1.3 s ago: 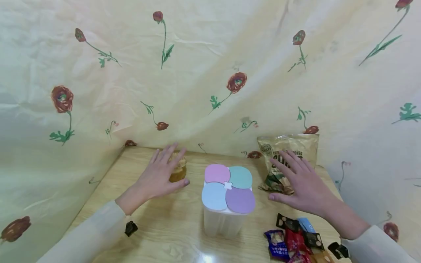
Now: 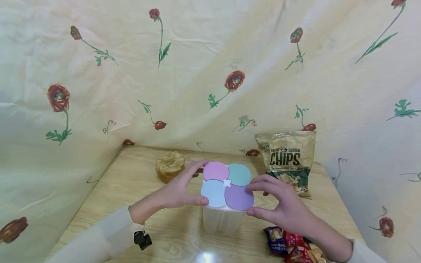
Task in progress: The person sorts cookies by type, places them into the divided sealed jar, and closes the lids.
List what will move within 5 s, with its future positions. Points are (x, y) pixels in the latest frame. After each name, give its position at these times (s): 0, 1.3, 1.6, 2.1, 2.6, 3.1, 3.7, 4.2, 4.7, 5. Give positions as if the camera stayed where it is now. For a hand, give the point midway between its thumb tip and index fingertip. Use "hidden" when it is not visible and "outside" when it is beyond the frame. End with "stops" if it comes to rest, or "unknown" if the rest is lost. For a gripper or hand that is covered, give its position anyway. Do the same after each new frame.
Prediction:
purple flip lid of the jar: (239, 197) (241, 194) (239, 189) (237, 182) stops
left hand: (217, 178) (218, 180) (217, 180) (221, 185) (231, 185) (233, 190) stops
right hand: (253, 202) (257, 195) (257, 186) (253, 176) (252, 174) (253, 173) (280, 193) (286, 208) (286, 213) (286, 215)

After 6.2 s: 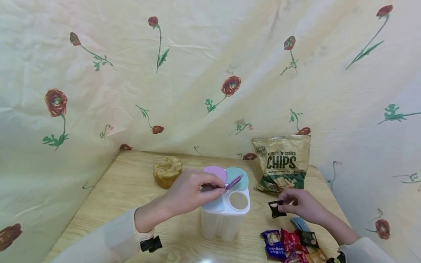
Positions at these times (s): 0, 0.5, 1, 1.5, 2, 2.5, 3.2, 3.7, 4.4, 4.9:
black cookie packet: (278, 209) (270, 189) (252, 189) (242, 195) (240, 195) (240, 196) (235, 200) hidden hidden hidden
right hand: (286, 206) (282, 187) (268, 189) (255, 195) (252, 196) (253, 199) (241, 202) (243, 203) (275, 202) (296, 206)

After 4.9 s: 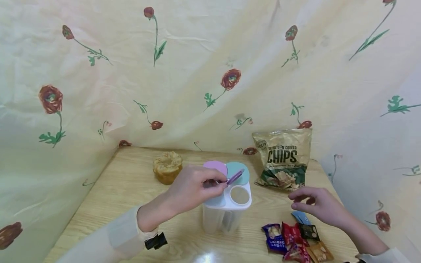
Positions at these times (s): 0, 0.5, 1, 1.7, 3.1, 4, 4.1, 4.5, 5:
light blue cookie packet: (301, 218) (301, 218) (301, 218) (302, 219) (299, 215) (294, 212) (294, 212) (292, 211) (288, 197)
right hand: (297, 201) (305, 209) (308, 213) (306, 214) (302, 210) (298, 207) (298, 207) (297, 208) (293, 192)

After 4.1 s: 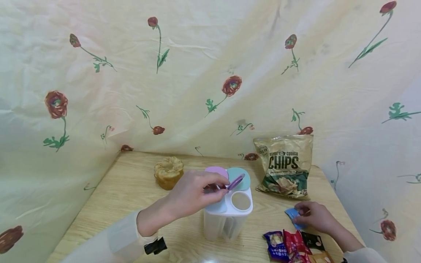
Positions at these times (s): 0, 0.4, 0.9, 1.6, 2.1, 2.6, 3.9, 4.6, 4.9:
light blue cookie packet: (295, 218) (293, 216) (289, 202) (271, 186) (254, 189) (245, 197) hidden hidden hidden
right hand: (300, 214) (299, 215) (294, 198) (280, 185) (268, 189) (256, 197) (255, 201) (288, 204) (299, 214)

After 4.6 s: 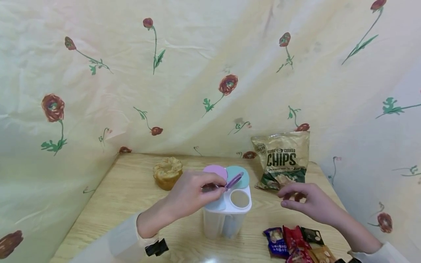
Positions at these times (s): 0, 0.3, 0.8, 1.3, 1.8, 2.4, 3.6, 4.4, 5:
black cookie packet: (311, 235) (311, 235) (311, 235) (312, 235) (312, 236) (312, 225) (263, 186) (243, 191) (240, 196)
right hand: (286, 200) (297, 210) (310, 218) (313, 228) (311, 228) (315, 217) (275, 184) (258, 190) (252, 196)

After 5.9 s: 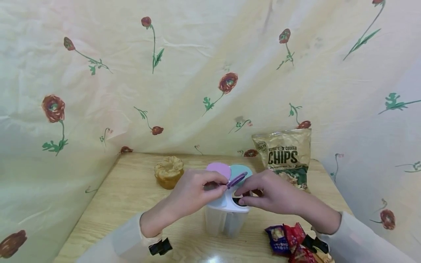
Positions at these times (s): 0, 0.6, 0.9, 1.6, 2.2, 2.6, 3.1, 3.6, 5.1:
orange cookie packet: (324, 255) (324, 255) (324, 255) (324, 255) (324, 255) (318, 251) (320, 250) (321, 246) (276, 191)
right hand: (245, 201) (258, 197) (281, 194) (310, 216) (328, 237) (328, 245) (328, 244) (328, 241) (288, 187)

